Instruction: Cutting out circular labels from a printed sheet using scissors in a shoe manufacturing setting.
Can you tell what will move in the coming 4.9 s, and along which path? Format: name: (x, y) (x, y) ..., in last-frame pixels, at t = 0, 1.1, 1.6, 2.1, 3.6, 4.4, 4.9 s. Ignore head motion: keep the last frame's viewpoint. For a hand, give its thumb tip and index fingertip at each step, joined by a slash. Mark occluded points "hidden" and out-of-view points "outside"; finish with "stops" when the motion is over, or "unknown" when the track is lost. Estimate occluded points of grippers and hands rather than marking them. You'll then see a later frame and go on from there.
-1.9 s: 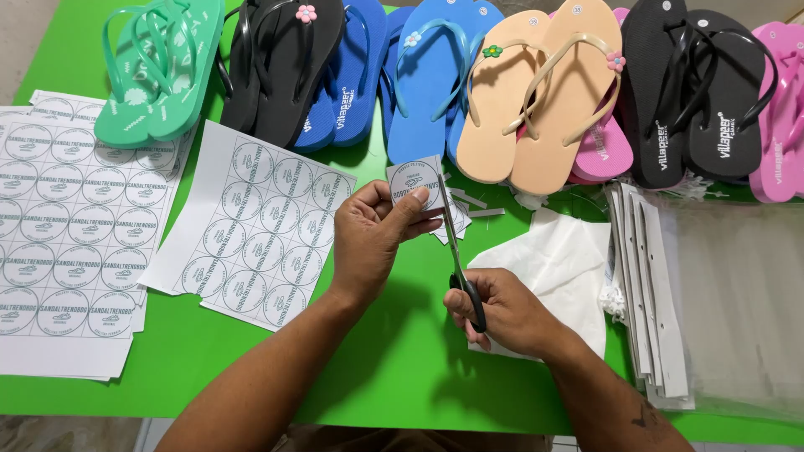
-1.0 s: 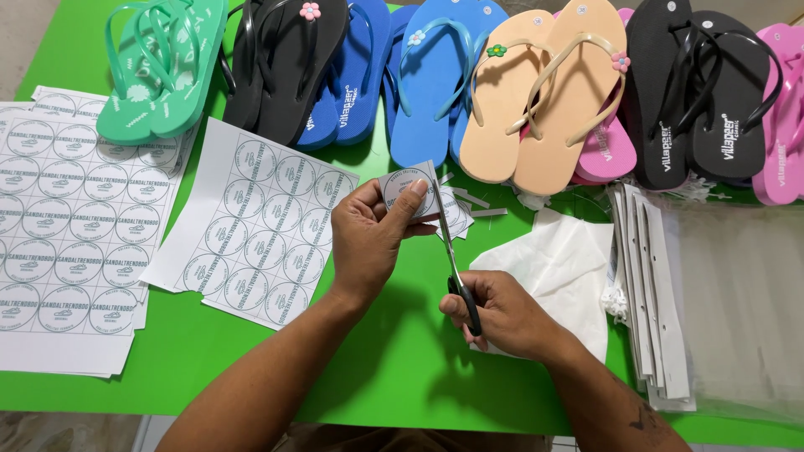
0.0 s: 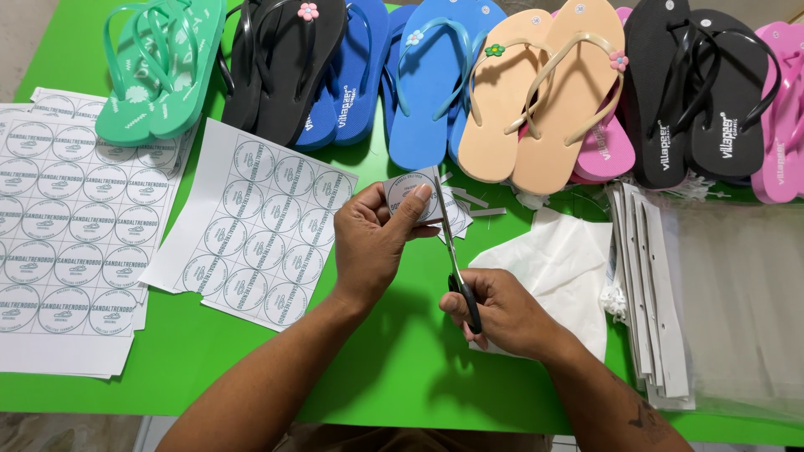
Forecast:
black-handled scissors: (455, 266) (455, 266) (455, 266) (455, 265) (535, 221) (472, 243) (455, 262)
small square printed label: (413, 197) (416, 204) (416, 204) (416, 205) (449, 231) (421, 212) (417, 210)
left hand: (424, 188)/(419, 199) (426, 190)/(422, 200) (426, 190)/(423, 199) (425, 189)/(422, 199) (462, 219)/(451, 220) (434, 195)/(427, 211) (429, 191)/(420, 204)
right hand: (440, 298)/(455, 321) (439, 297)/(454, 321) (437, 299)/(455, 321) (439, 296)/(455, 320) (469, 247)/(474, 246) (459, 275)/(454, 299) (449, 292)/(449, 313)

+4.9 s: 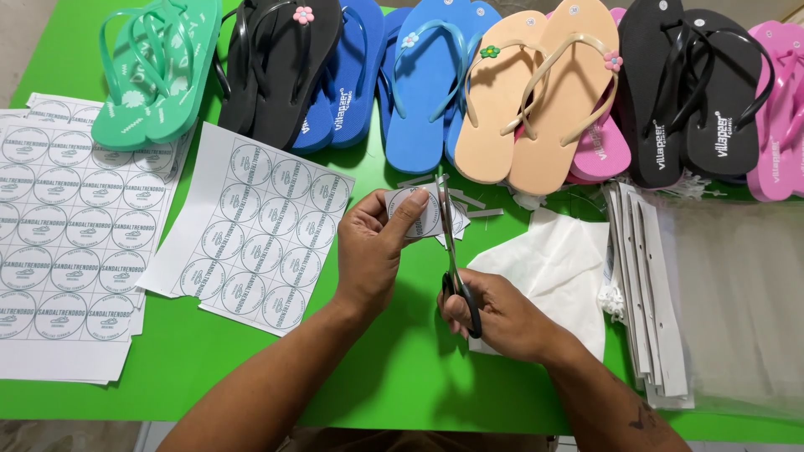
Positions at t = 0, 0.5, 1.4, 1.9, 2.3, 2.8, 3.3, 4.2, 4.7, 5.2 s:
black-handled scissors: (452, 264) (450, 263) (450, 264) (450, 265) (450, 265) (562, 227) (592, 234) (572, 232) (568, 233) (558, 233)
small square printed label: (413, 212) (415, 213) (412, 211) (412, 211) (410, 211) (422, 216) (483, 239) (460, 229) (453, 219) (454, 225)
left hand: (425, 193)/(416, 206) (425, 192)/(418, 206) (422, 191)/(415, 203) (421, 192)/(414, 204) (419, 191)/(413, 205) (435, 190)/(436, 203) (474, 241)/(472, 241) (465, 232)/(456, 238) (461, 223)/(450, 228) (459, 228)/(446, 240)
right hand: (446, 294)/(447, 315) (441, 294)/(449, 316) (441, 294)/(449, 317) (440, 292)/(450, 317) (439, 292)/(452, 317) (487, 243)/(501, 229) (508, 230)/(538, 222) (487, 239)/(519, 225) (487, 236)/(522, 222) (479, 241)/(513, 225)

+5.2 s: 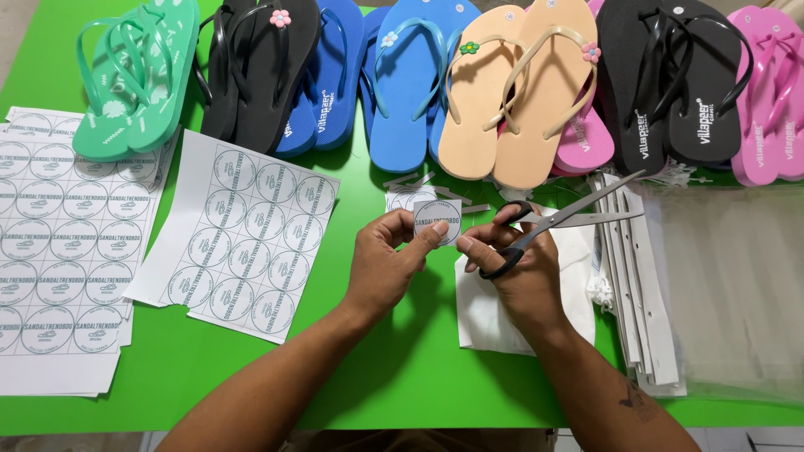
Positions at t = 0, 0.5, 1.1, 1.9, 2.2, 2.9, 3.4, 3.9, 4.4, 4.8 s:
black-handled scissors: (541, 226) (558, 222) (566, 222) (560, 222) (551, 221) (510, 232) (501, 233) (532, 222) (526, 197) (546, 185)
small square printed label: (437, 222) (433, 206) (419, 203) (415, 207) (415, 207) (415, 207) (415, 207) hidden hidden hidden
partly cut sheet of circular labels: (240, 235) (240, 235) (240, 235) (240, 235) (218, 234) (337, 318) (326, 324) (366, 247) (430, 155) (432, 152)
left hand: (443, 225)/(431, 238) (427, 203)/(422, 212) (411, 201)/(401, 216) (279, 179)/(298, 148) (304, 182)/(310, 179) (307, 200)/(316, 190) (311, 263)/(281, 234) (335, 184)/(325, 168) (396, 184)/(385, 177) (410, 207)/(402, 193)
right hand: (464, 237)/(498, 220) (476, 224)/(507, 213) (482, 225)/(508, 215) (480, 226)/(505, 217) (474, 228)/(499, 218) (439, 254)/(469, 227) (436, 256)/(464, 231) (484, 232)/(480, 223) (481, 212)/(520, 198) (503, 200)/(544, 196)

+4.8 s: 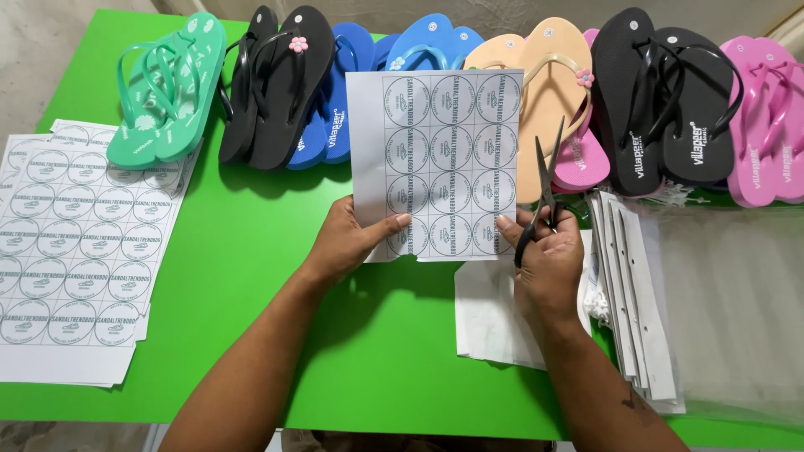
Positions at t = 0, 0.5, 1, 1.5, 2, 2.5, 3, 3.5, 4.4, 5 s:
black-handled scissors: (544, 201) (550, 196) (552, 196) (538, 200) (550, 193) (521, 208) (534, 206) (571, 203) (521, 216) (504, 218)
partly cut sheet of circular labels: (435, 167) (444, 172) (441, 171) (435, 164) (444, 164) (421, 172) (443, 161) (446, 143) (417, 159) (423, 164)
left hand: (413, 218)/(406, 205) (411, 221)/(408, 209) (406, 219)/(403, 209) (402, 202)/(400, 205) (341, 172)/(410, 204) (457, 238)/(452, 260) (445, 239)/(448, 246) (377, 176)/(380, 180) (431, 239)/(434, 247) (441, 246)/(442, 255)
right hand: (502, 214)/(542, 211) (506, 212)/(543, 208) (506, 211)/(542, 207) (499, 216)/(536, 210) (509, 215)/(545, 210) (480, 226)/(517, 215) (495, 217)/(531, 210) (516, 215)/(550, 212) (477, 236)/(495, 224) (465, 241)/(490, 221)

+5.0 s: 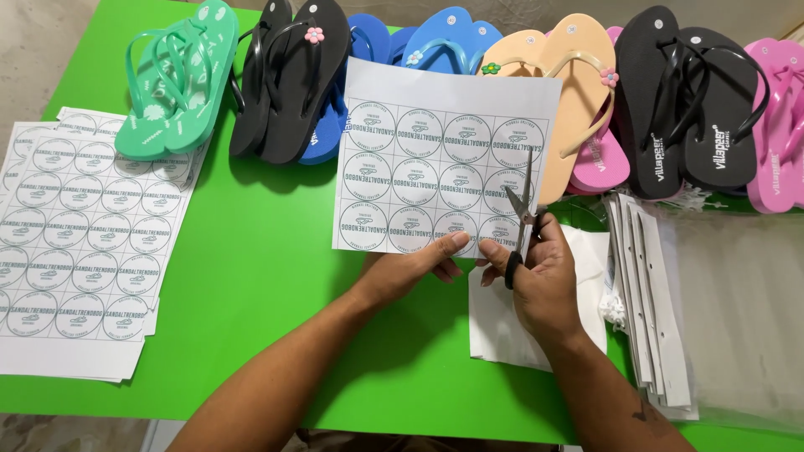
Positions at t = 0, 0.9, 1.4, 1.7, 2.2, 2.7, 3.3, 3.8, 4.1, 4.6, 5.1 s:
black-handled scissors: (524, 218) (532, 226) (449, 282) (449, 276) (448, 273) (448, 271) (448, 270) (447, 270) (446, 269) (445, 273) (441, 282)
partly cut sheet of circular labels: (442, 161) (433, 134) (433, 139) (442, 150) (447, 155) (447, 156) (447, 156) (446, 153) (446, 152) (445, 154) (436, 159)
left hand: (458, 245)/(457, 254) (407, 198)/(389, 191) (401, 189)/(394, 176) (418, 202)/(408, 182) (421, 207)/(412, 190) (421, 207)/(412, 190) (420, 208)/(412, 191) (419, 207)/(410, 190) (417, 207)/(409, 190) (413, 198)/(406, 184) (392, 179)/(394, 182)
right hand: (484, 241)/(509, 221) (524, 256)/(461, 270) (449, 316)/(451, 367) (447, 308)/(450, 361) (443, 305)/(450, 356) (444, 305)/(451, 353) (441, 303)/(452, 352) (438, 302)/(455, 352) (437, 303)/(458, 356) (435, 306)/(460, 357) (432, 313)/(453, 362)

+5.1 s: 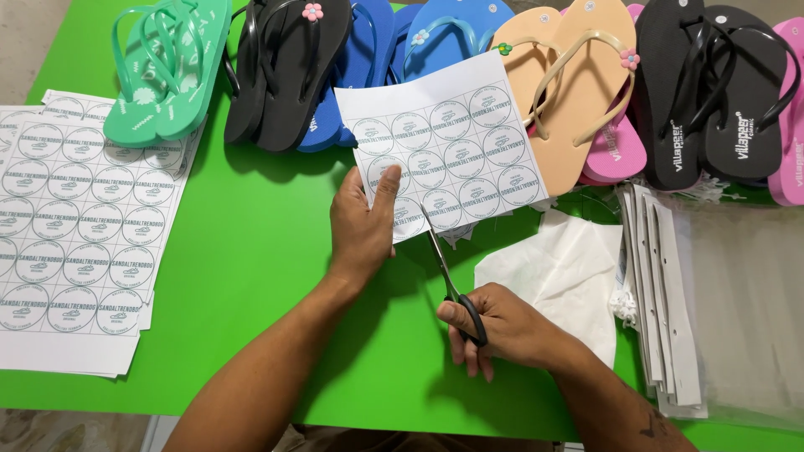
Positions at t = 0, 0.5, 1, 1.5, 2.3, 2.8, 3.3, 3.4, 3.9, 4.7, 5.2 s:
black-handled scissors: (446, 276) (448, 269) (448, 268) (449, 268) (451, 261) (451, 262) (455, 258) (455, 258) (452, 262) (443, 272) (444, 272)
partly cut sheet of circular labels: (442, 147) (451, 158) (451, 156) (451, 157) (459, 165) (460, 165) (467, 171) (465, 171) (461, 175) (443, 180) (449, 189)
left hand: (395, 168)/(397, 171) (407, 177)/(407, 171) (404, 176)/(406, 174) (403, 175)/(405, 172) (412, 182)/(411, 179) (412, 183)/(413, 178) (424, 191)/(423, 184) (422, 190)/(423, 185) (413, 173)/(401, 192) (398, 164)/(372, 201) (409, 171)/(407, 179)
right hand: (436, 309)/(458, 358) (444, 304)/(452, 349) (441, 303)/(458, 352) (440, 305)/(461, 355) (442, 299)/(461, 348) (441, 300)/(461, 352) (447, 294)/(460, 341) (446, 294)/(459, 341) (442, 293)/(461, 343) (433, 311)/(460, 353) (435, 312)/(453, 351)

